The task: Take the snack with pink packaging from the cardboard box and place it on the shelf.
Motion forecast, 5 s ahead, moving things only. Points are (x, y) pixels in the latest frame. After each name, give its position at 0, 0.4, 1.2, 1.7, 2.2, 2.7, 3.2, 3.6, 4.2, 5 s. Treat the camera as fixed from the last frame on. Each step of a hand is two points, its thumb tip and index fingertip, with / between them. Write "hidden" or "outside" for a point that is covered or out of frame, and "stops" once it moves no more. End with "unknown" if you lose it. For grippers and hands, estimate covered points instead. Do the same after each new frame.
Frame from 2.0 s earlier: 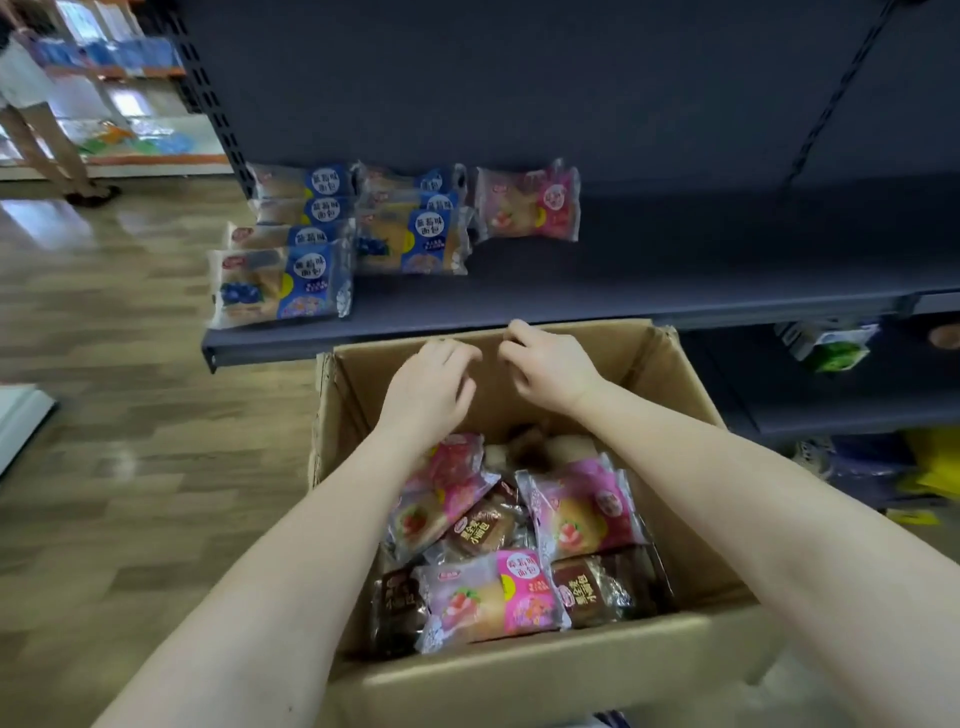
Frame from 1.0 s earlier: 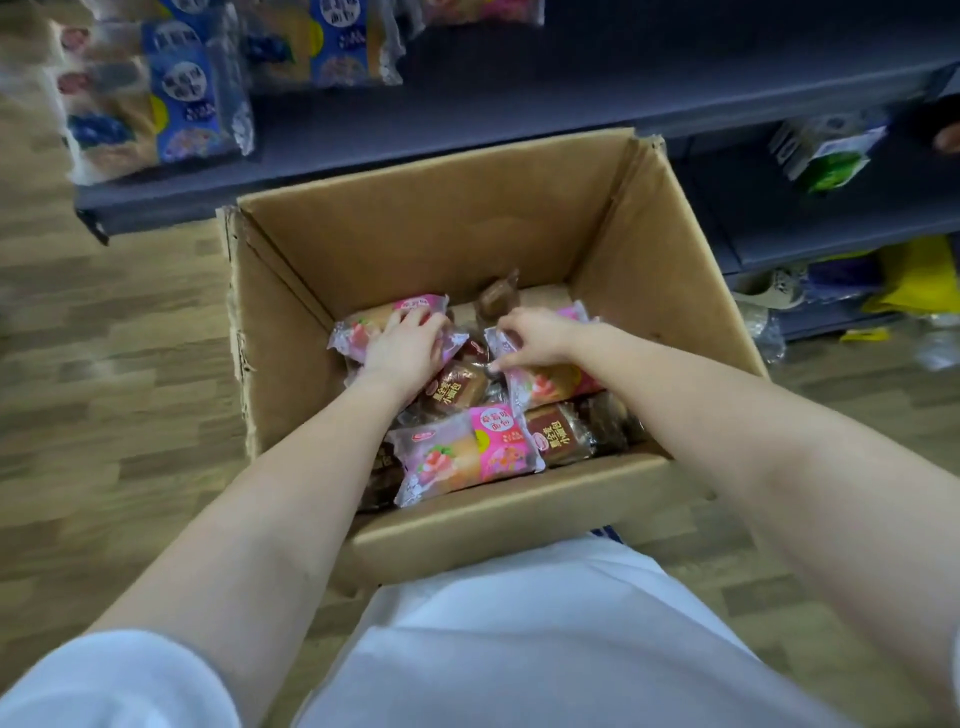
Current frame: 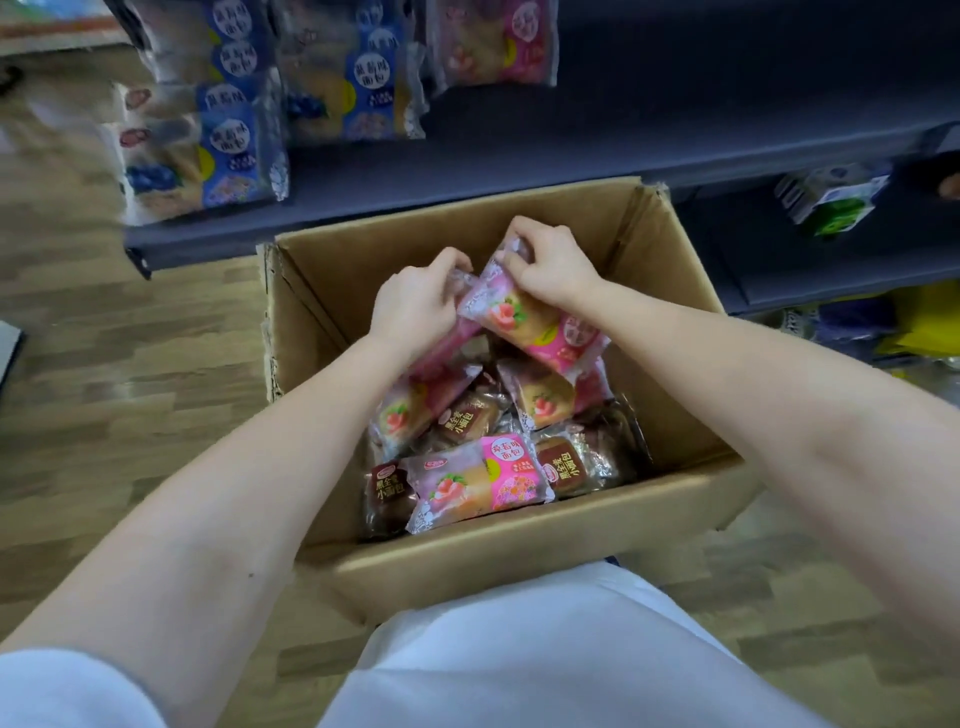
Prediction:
pink strawberry bread packet: (442, 336) (430, 229) (423, 147) (405, 160) (409, 152) stops
pink strawberry bread packet: (533, 318) (554, 166) (554, 86) (515, 60) outside (555, 37) (484, 37) (522, 50) (490, 61) (494, 63)
left hand: (453, 280)/(463, 260) (406, 137)/(428, 118) (418, 149)/(424, 147) (387, 106)/(392, 106) (509, 143)/outside outside (431, 17)/(421, 18) (440, 93)/(399, 40) (456, 130)/(427, 86) (458, 136)/(429, 87)
right hand: (502, 254)/(509, 258) (518, 63)/(530, 80) outside outside (622, 4)/outside outside (494, 124)/(475, 3) (538, 105)/outside (496, 119)/(469, 45) (463, 108)/(468, 42)

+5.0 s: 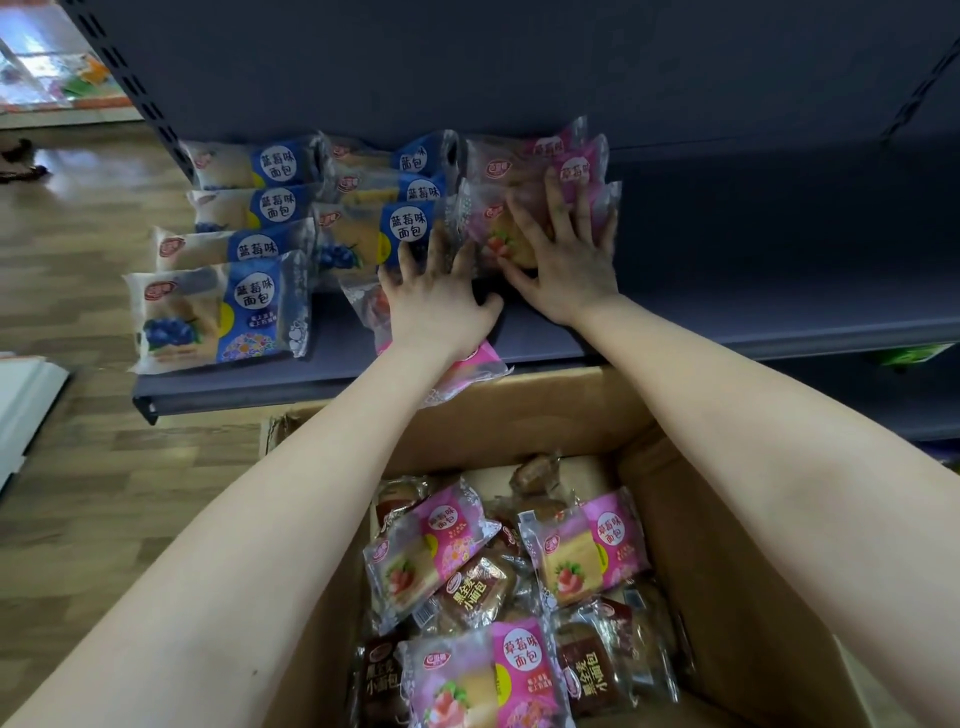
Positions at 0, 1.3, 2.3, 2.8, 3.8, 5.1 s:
pink strawberry bread packet: (439, 350) (386, 359) (475, 309) (557, 284) (542, 249) (540, 271)
pink strawberry bread packet: (535, 225) (544, 223) (544, 223) (544, 223) (544, 223) (541, 205)
left hand: (492, 290)/(466, 236) (341, 327)/(337, 273) (445, 258)/(415, 243) (505, 261)/(508, 272) (464, 249)/(462, 251) (399, 269)/(408, 254)
right hand: (500, 259)/(511, 196) (366, 317)/(394, 214) (498, 332)/(512, 219) (560, 340)/(565, 229) (551, 284)/(532, 196) (471, 209)/(507, 156)

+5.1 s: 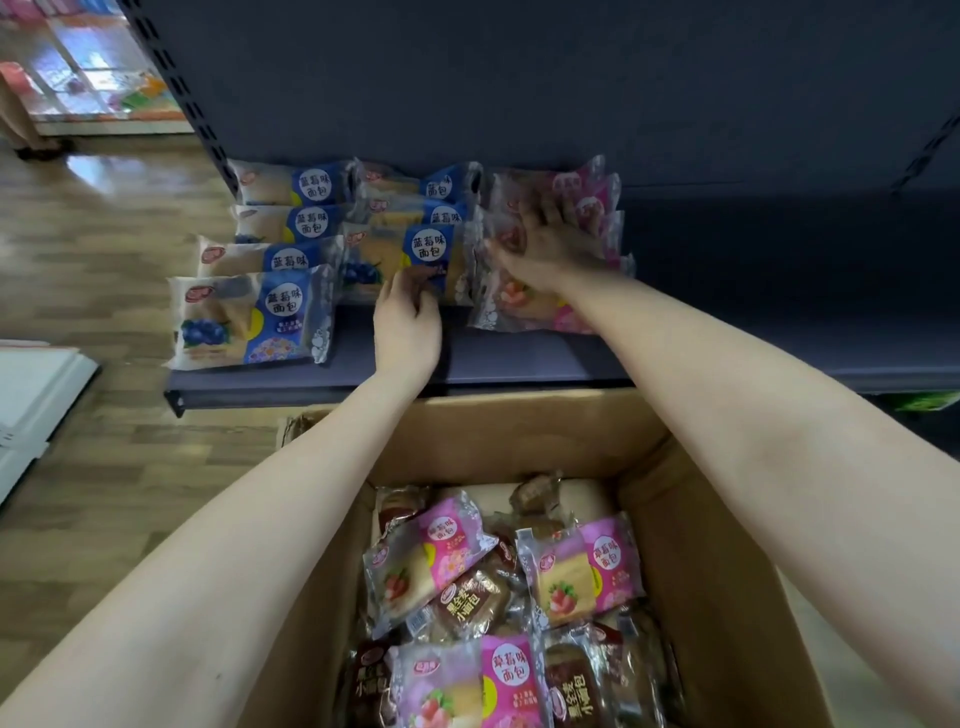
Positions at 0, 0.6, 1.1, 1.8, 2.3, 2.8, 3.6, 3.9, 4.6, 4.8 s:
pink strawberry bread packet: (426, 558) (426, 558) (426, 558) (417, 546) (417, 550) (406, 566) (401, 379) (351, 267) (405, 400) (405, 400)
pink strawberry bread packet: (581, 570) (581, 570) (581, 570) (581, 568) (583, 570) (526, 517) (521, 338) (519, 340) (506, 339) (506, 380)
left hand: (418, 288)/(428, 274) (436, 269)/(445, 259) (501, 460)/(501, 461) (497, 563)/(494, 520) (489, 551)/(481, 532) (439, 510)/(458, 481) (350, 288)/(380, 255) (303, 217)/(342, 178) (383, 267)/(383, 260) (459, 298)/(449, 271)
right hand: (489, 236)/(526, 188) (569, 225)/(567, 202) (524, 454)/(518, 419) (524, 560)/(529, 522) (547, 549)/(547, 558) (531, 461)/(531, 469) (561, 223)/(551, 230) (570, 231)/(560, 237) (522, 208)/(502, 210) (479, 255)/(470, 263)

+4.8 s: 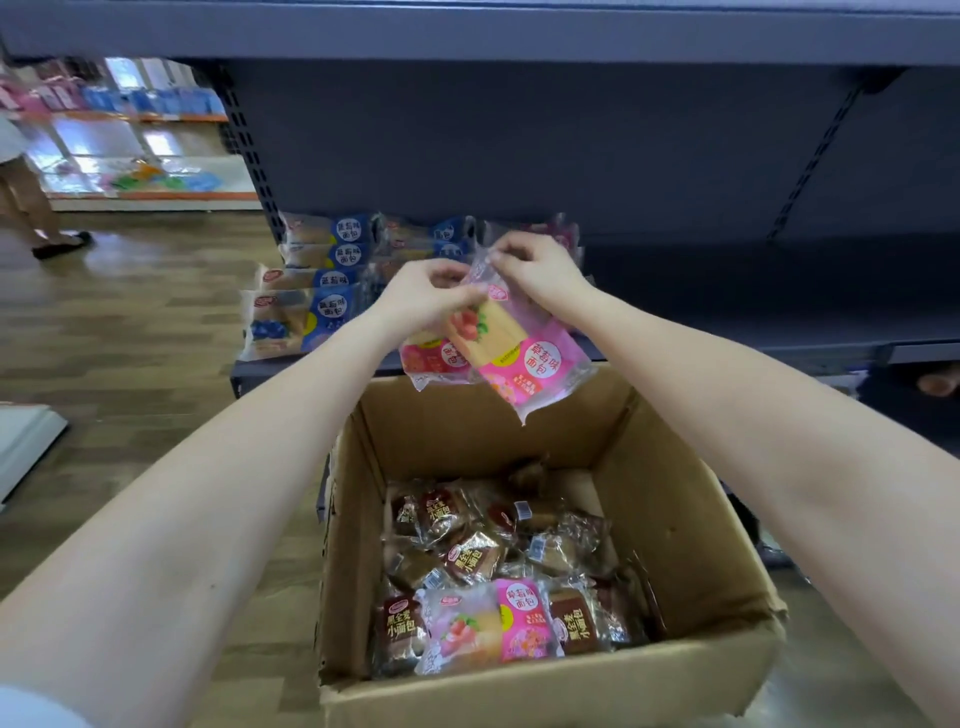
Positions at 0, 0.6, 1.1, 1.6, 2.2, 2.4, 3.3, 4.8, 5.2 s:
pink strawberry bread packet: (435, 350) (435, 350) (435, 350) (456, 348) (435, 354) stops
pink strawberry bread packet: (514, 338) (522, 292) (574, 303) (555, 316) (647, 261) (672, 262) (636, 239) (625, 234) (625, 234)
left hand: (484, 279)/(473, 267) (472, 272)/(475, 275) (466, 313)/(455, 291) (487, 329)/(456, 304) (514, 328)/(466, 307) (565, 327)/(525, 312) (597, 284)/(552, 261) (493, 295)/(443, 265) (413, 387)/(354, 368)
right hand: (493, 255)/(488, 261) (518, 338)/(508, 255) (569, 343)/(554, 272) (547, 351)/(540, 284) (634, 298)/(629, 238) (654, 296)/(645, 237) (632, 261)/(619, 226) (515, 226)/(503, 202) (418, 380)/(412, 315)

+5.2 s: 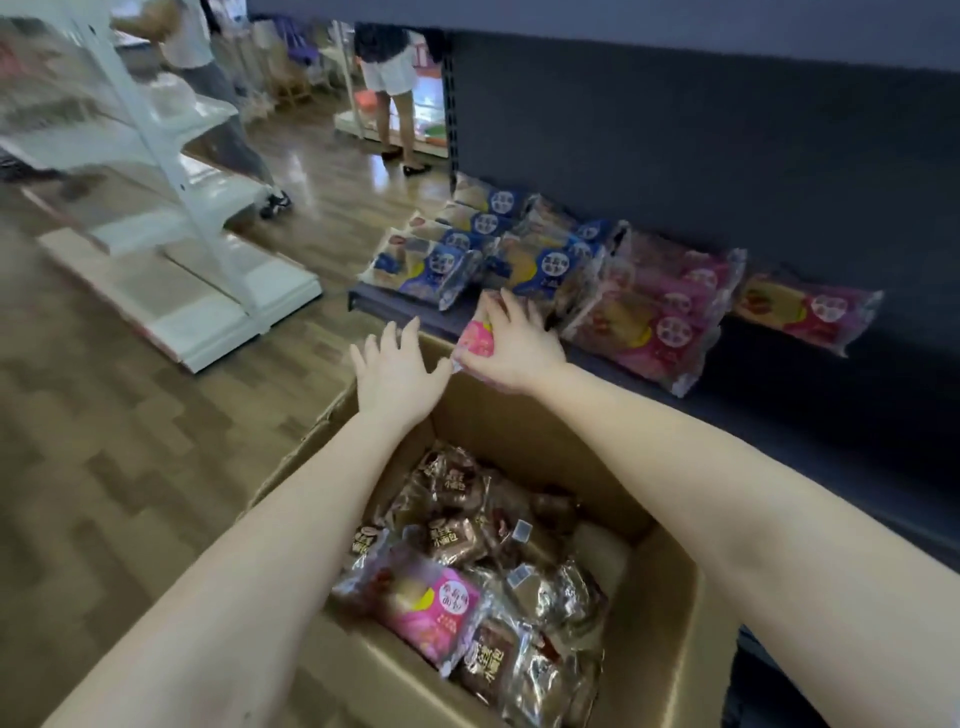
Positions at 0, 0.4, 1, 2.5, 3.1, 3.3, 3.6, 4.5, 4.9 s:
pink strawberry bread packet: (489, 336) (496, 341) (512, 326) (817, 335) (794, 326) (790, 326) (788, 328) (797, 329) (797, 329)
left hand: (446, 356)/(412, 318) (458, 376)/(450, 353) (475, 325)/(447, 282) (700, 348)/(679, 299) (701, 345)/(674, 303) (701, 345)/(672, 303) (703, 337)/(673, 294) (440, 498)/(435, 468) (414, 577)/(397, 563)
right hand: (454, 352)/(489, 294) (492, 337)/(521, 305) (547, 309)/(529, 283) (856, 321)/(830, 300) (814, 310)/(797, 304) (806, 300)/(799, 291) (784, 293)/(814, 270) (490, 444)/(489, 421) (464, 571)/(474, 553)

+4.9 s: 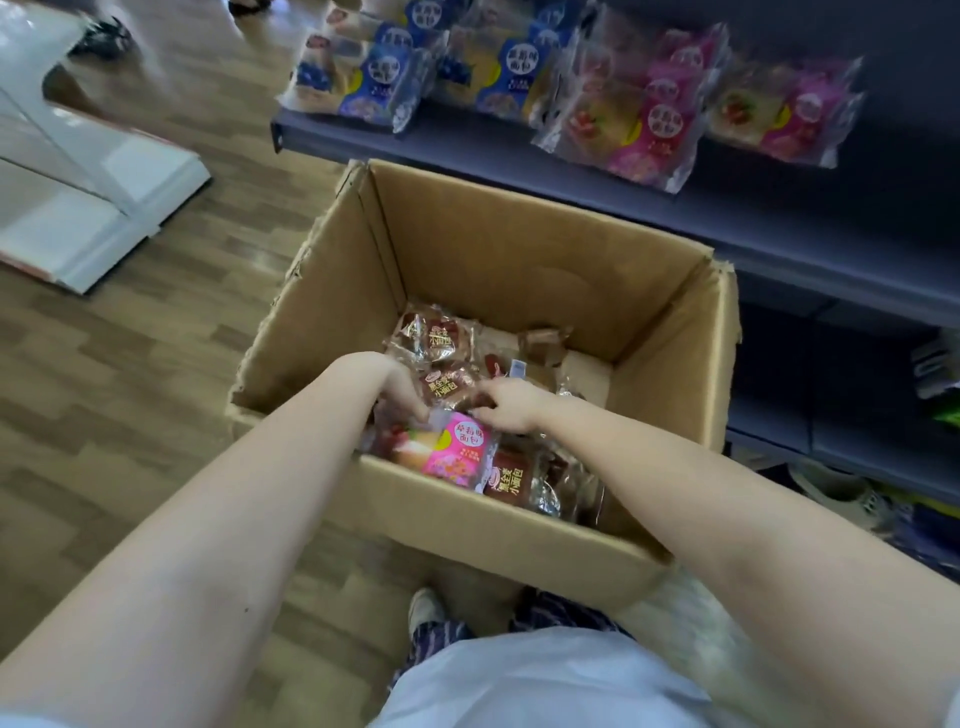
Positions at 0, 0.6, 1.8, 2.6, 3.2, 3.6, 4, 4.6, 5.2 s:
pink strawberry bread packet: (435, 446) (437, 378) (727, 139) outside (944, 185) (845, 146) (825, 112) (802, 103) (811, 100)
small brown bread packet: (511, 477) (519, 465) (818, 191) outside outside stops
left hand: (427, 423)/(403, 417) (413, 342)/(414, 345) (642, 126)/(642, 132) (896, 202)/(856, 188) (886, 139)/(876, 117) (739, 104)/(715, 94) (689, 160)/(669, 109) stops
right hand: (473, 410)/(476, 396) (516, 451)/(520, 436) (878, 153)/(893, 130) outside (899, 242)/(939, 102) (815, 213)/(845, 90) (781, 183)/(816, 74) (730, 163)/(752, 94) (726, 129)/(740, 91)

